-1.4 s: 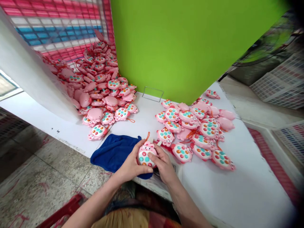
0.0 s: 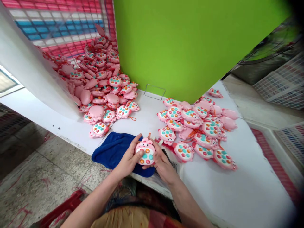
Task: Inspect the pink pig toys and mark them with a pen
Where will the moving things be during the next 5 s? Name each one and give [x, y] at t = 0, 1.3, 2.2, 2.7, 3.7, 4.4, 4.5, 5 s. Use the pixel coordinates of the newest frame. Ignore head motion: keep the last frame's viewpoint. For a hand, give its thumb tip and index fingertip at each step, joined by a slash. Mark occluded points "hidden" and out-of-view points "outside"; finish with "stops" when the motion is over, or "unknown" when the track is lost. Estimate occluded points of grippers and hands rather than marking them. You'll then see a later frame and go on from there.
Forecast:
pink pig toy: [99, 129] [147, 145] [149, 147] [151, 130] hidden hidden hidden hidden
pink pig toy: [123, 111] [123, 111] [123, 111] [123, 111] [144, 126] [151, 130] [152, 130] [154, 131]
left hand: [143, 150]/[140, 135] [149, 157]/[137, 131] [155, 159]/[144, 133] [149, 133]/[146, 120] [142, 129]/[149, 120] [158, 137]/[146, 116] [159, 136]/[148, 116] [161, 142]/[149, 116]
right hand: [152, 152]/[149, 138] [153, 147]/[153, 135] [151, 145]/[149, 140] [151, 133]/[149, 128] [158, 120]/[148, 122] [160, 126]/[156, 121] [162, 126]/[157, 122] [157, 128]/[157, 122]

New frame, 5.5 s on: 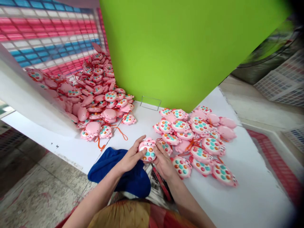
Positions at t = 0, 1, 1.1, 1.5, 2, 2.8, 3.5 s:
pink pig toy: [148, 150] [171, 132] [185, 121] hidden hidden hidden hidden
pink pig toy: [129, 119] [129, 119] [129, 119] [130, 121] [149, 142] [151, 152] hidden
left hand: [146, 150]/[145, 136] [136, 137]/[136, 129] [134, 132]/[133, 123] [133, 125]/[134, 121] [148, 153]/[149, 142] [147, 149]/[144, 137] [151, 151]/[150, 144]
right hand: [153, 146]/[151, 140] [178, 135]/[181, 128] [190, 131]/[192, 126] [160, 144]/[158, 139] [149, 146]/[151, 136] [159, 148]/[153, 140] [177, 142]/[171, 137]

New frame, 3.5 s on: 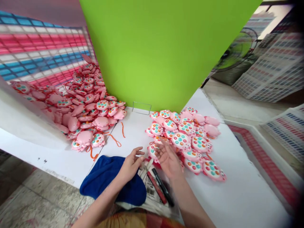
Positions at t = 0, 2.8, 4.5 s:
right hand: [167, 144]/[162, 139] [142, 154]/[139, 148] [152, 162]/[149, 152]

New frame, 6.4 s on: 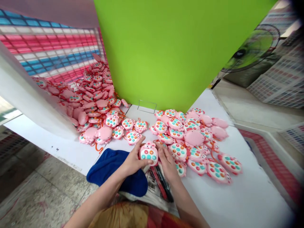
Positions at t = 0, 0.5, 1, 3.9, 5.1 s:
pink pig toy: [133, 137] [133, 137] [133, 137] [159, 144] hidden
pink pig toy: [141, 126] [141, 126] [141, 126] [141, 126] [155, 146]
left hand: [153, 163]/[145, 137] [155, 163]/[146, 137] [147, 149]/[144, 137] [156, 148]/[152, 132] [147, 147]/[145, 139]

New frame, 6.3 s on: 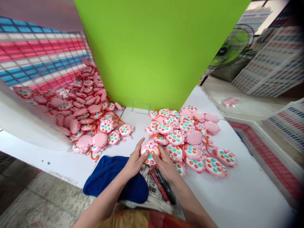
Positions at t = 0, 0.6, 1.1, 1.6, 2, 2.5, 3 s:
pink pig toy: [151, 153] [164, 127] [162, 130] stops
pink pig toy: [126, 129] [126, 127] [139, 147] [141, 147] [148, 150] [149, 156] [147, 156]
left hand: [148, 152]/[144, 139] [131, 135]/[133, 129] [142, 152]/[143, 139] [142, 140]/[140, 134] [146, 148]/[144, 146] [155, 166]/[143, 139] [145, 152]/[141, 138]
right hand: [153, 154]/[153, 143] [170, 139]/[172, 131] [147, 154]/[145, 145] [143, 163]/[145, 146] [154, 151]/[152, 143] unknown

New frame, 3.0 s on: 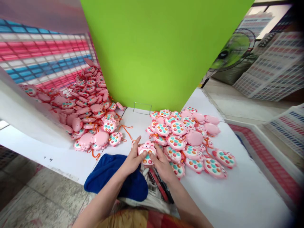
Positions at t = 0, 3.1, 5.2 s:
pink pig toy: [110, 125] [161, 130] hidden
pink pig toy: [115, 139] [115, 139] [145, 157]
left hand: [146, 150]/[141, 137] [136, 141]/[132, 129] [145, 154]/[143, 143]
right hand: [150, 153]/[151, 141] [170, 138]/[171, 130] [150, 156]/[148, 147]

